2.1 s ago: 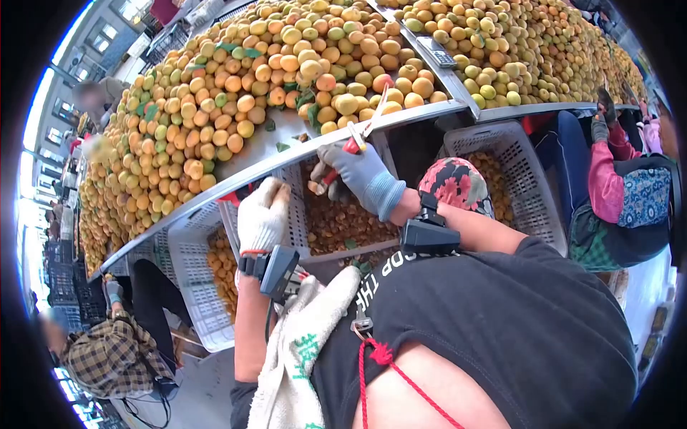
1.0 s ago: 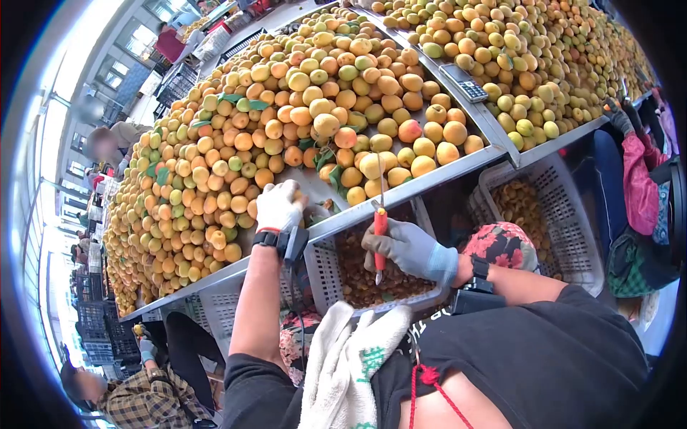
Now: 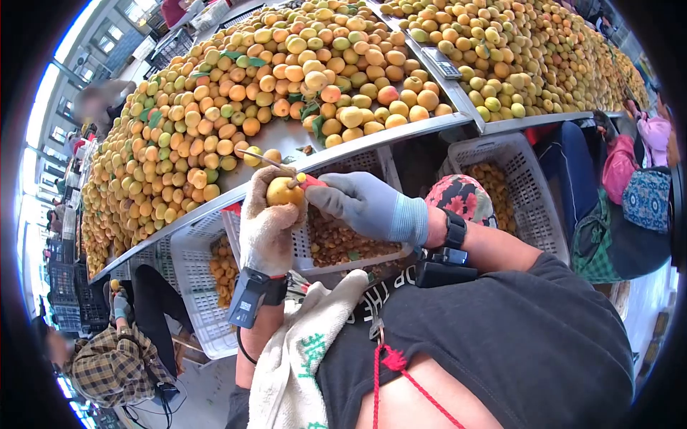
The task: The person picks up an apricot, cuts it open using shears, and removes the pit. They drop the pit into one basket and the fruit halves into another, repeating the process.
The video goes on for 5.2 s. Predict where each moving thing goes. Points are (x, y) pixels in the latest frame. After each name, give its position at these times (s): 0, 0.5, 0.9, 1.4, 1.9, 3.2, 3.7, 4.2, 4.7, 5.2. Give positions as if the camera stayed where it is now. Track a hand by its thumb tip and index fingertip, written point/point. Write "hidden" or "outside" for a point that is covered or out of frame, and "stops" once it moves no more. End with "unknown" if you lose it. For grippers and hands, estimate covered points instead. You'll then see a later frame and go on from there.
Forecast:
red-handled cutting tool: (305, 179) (297, 182) (302, 185) (305, 201) (295, 197) (260, 177) (206, 256) (211, 254) (220, 262) (207, 304)
yellow-orange apricot: (284, 193) (281, 195) (259, 199) (259, 188) (261, 184) (260, 210) (216, 270) (236, 313) (242, 294) (229, 314)
left hand: (288, 213)/(287, 171) (296, 208)/(282, 177) (262, 214)/(262, 168) (257, 191)/(257, 165) (253, 182)/(267, 172) (252, 215)/(253, 175) (199, 271)/(225, 249) (191, 298)/(218, 281) (209, 288)/(233, 272) (192, 298)/(216, 298)
right hand: (309, 193)/(304, 200) (304, 189)/(327, 228) (310, 196)/(318, 234) (308, 218)/(312, 220) (296, 215)/(311, 212) (267, 193)/(270, 188) (212, 265)/(212, 264) (214, 269)/(207, 260) (219, 280)/(216, 279) (210, 318)/(205, 310)

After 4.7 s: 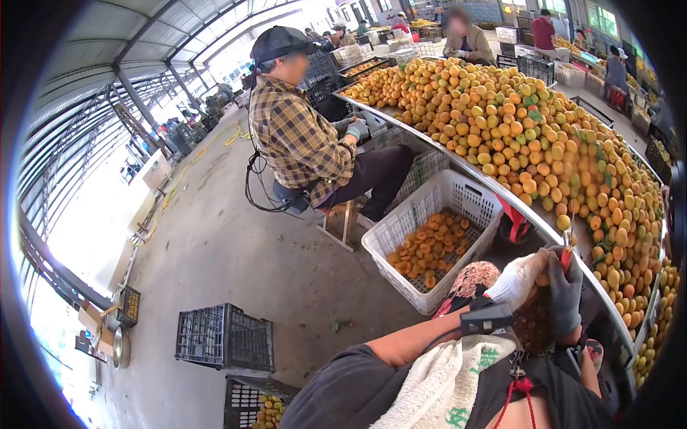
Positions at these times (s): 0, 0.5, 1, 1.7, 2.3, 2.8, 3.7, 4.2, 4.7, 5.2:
red-handled cutting tool: (566, 255) (555, 260) (568, 252) (545, 265) (577, 260) (581, 277) (600, 269) (591, 275) (602, 272) (585, 277)
yellow-orange apricot: (542, 277) (532, 274) (546, 269) (532, 279) (555, 283) hidden hidden hidden hidden hidden
orange apricot: (570, 239) (570, 239) (570, 239) (570, 239) (570, 239) (570, 239) (580, 263) (573, 266) (573, 251) (578, 245)
left hand: (542, 251)/(551, 264) (530, 240)/(542, 260) (550, 265)/(557, 260) (537, 254)/(540, 275) (560, 274)/(559, 282) (478, 188)/(468, 176) (587, 280)/(593, 259) (581, 279)/(579, 259) (577, 273)/(583, 244) (583, 260)/(587, 238)
right hand: (550, 257)/(548, 255) (543, 264)/(544, 258) (559, 261)/(547, 256) (538, 281)/(540, 264) (568, 266)/(566, 260) (576, 284)/(579, 283) (601, 277)/(593, 274) (587, 279)/(583, 289) (600, 279)/(587, 304) (584, 284)/(575, 293)

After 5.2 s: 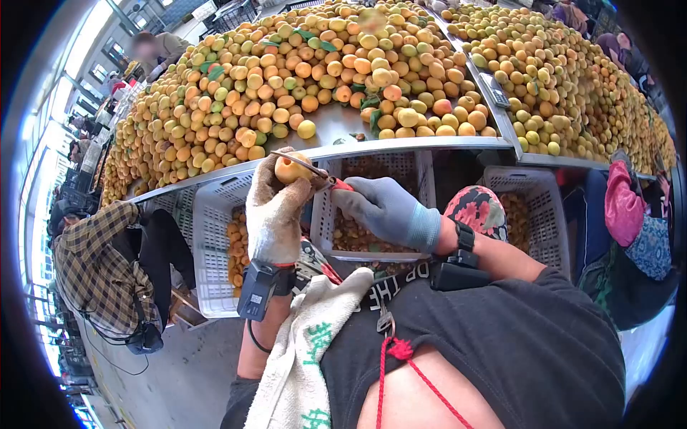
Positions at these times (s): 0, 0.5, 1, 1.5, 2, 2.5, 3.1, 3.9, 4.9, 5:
red-handled cutting tool: (337, 183) (338, 182) (333, 184) (329, 190) (346, 149) (319, 162) (303, 189) (175, 299) (171, 376) (168, 367)
orange apricot: (292, 168) (311, 161) (301, 162) (293, 172) (314, 173) (318, 183) (322, 194) (191, 315) (201, 380) (202, 366)
left hand: (301, 183)/(293, 152) (290, 162)/(320, 159) (281, 161)/(308, 159) (291, 173)/(299, 164) (315, 177)/(322, 168) (306, 182)/(340, 173) (287, 187)/(317, 184) (195, 332)/(195, 313) (183, 393)/(196, 385) (183, 379)/(201, 374)
right hand: (337, 196)/(345, 206) (333, 197)/(338, 195) (328, 198)/(327, 196) (326, 205)/(327, 210) (342, 167)/(340, 164) (312, 176)/(320, 176) (304, 205)/(305, 190) (184, 304)/(190, 320) (180, 383)/(184, 383) (177, 373)/(180, 374)

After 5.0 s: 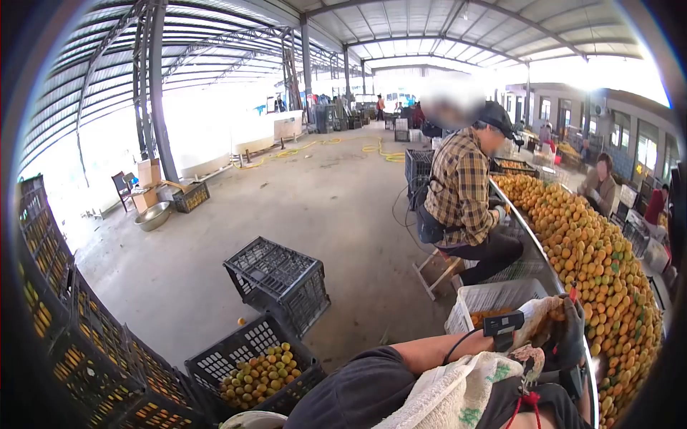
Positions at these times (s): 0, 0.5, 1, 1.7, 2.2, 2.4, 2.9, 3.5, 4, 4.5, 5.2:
red-handled cutting tool: (572, 294) (581, 305) (578, 315) (561, 305) (553, 305) (550, 307) (565, 327) (594, 357) (602, 361) (592, 374) (602, 368)
orange apricot: (556, 311) hidden hidden (547, 313) (543, 311) (546, 318) (555, 336) (580, 368) (586, 369) hidden hidden
golden apricot: (580, 322) (580, 322) (580, 322) (580, 322) (580, 322) (580, 322) (580, 322) (580, 322) (580, 322) (580, 322) (594, 330)
left hand: (559, 299)/(561, 311) (570, 309)/(569, 318) (571, 310)/(576, 317) (544, 296)/(549, 308) (542, 300)/(544, 310) (543, 312)/(543, 322) (562, 323)/(558, 336) (588, 356)/(579, 371) (593, 357)/(585, 369) (571, 305)/(569, 296) (600, 329)/(601, 326)
right hand: (568, 298)/(560, 298) (578, 308)/(569, 309) (568, 323)/(567, 311) (554, 310)/(553, 304) (548, 309)/(547, 304) (547, 314)/(547, 306) (562, 336)/(569, 332) (587, 363)/(588, 369) (597, 363)/(597, 367) (589, 375)/(586, 381) (600, 368)/(596, 370)

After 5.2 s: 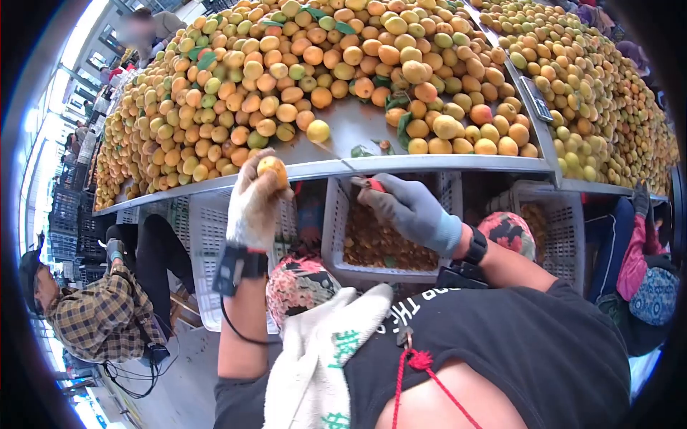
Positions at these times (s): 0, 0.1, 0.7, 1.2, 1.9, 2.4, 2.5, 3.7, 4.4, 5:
red-handled cutting tool: (371, 184) (354, 209) (346, 250) (347, 244) (340, 236) (344, 234) (362, 218) (298, 278) (246, 308) (215, 357)
golden apricot: (272, 172) (289, 204) (298, 231) (308, 224) (300, 211) (308, 212) (296, 218) (296, 255) (288, 337) (256, 350)
left hand: (272, 172)/(270, 151) (293, 213)/(290, 185) (305, 245)/(289, 210) (272, 232)/(318, 214) (273, 221)/(300, 201) (266, 214)/(302, 206) (269, 215)/(303, 216) (274, 251)/(305, 244) (242, 325)/(265, 300) (223, 342)/(233, 335)
right hand: (370, 198)/(367, 197) (355, 223)/(355, 219) (349, 267)/(357, 263) (344, 263)/(356, 251) (337, 258)/(350, 244) (348, 252)/(345, 235) (352, 238)/(353, 231) (299, 296)/(296, 280) (254, 322)/(243, 312) (231, 363)/(205, 353)

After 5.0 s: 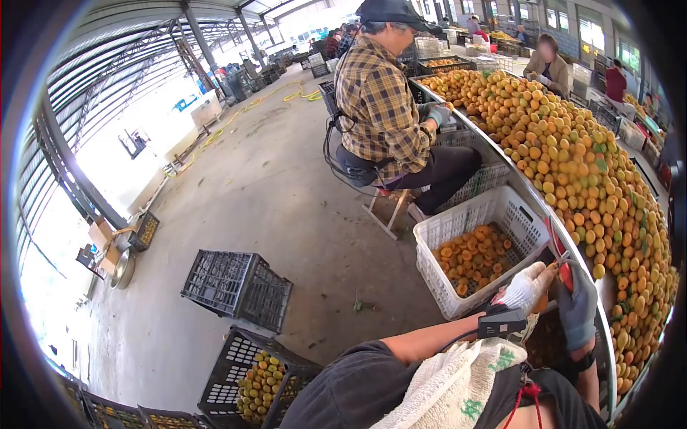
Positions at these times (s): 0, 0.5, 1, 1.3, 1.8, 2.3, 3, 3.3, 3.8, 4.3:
red-handled cutting tool: (564, 271) (564, 278) (593, 285) (602, 308) (598, 304) (599, 329) (620, 322) (618, 316) (619, 327) hidden
golden apricot: (542, 295) (560, 301) (579, 308) (577, 302) (579, 324) hidden hidden hidden hidden hidden
yellow-green apricot: (599, 271) (599, 271) (599, 271) (599, 271) (599, 271) (599, 271) (615, 286) (612, 304) (617, 317) hidden
left hand: (551, 272)/(554, 277) (554, 281)/(554, 284) (583, 296)/(580, 304) (586, 287)/(582, 297) (596, 305)/(592, 312) (548, 226)/(540, 224) (612, 298)/(619, 282) (606, 319)/(619, 301) (613, 329)/(625, 320) (626, 358)/(641, 347)
right hand: (562, 282)/(568, 265) (558, 296)/(562, 272) (584, 308)/(594, 303) (598, 323)/(607, 309) (592, 320)/(599, 313) (595, 334)/(595, 336) (619, 326)/(613, 327) (616, 323)/(613, 320) (614, 336)/(608, 341) (631, 350)/(620, 351)

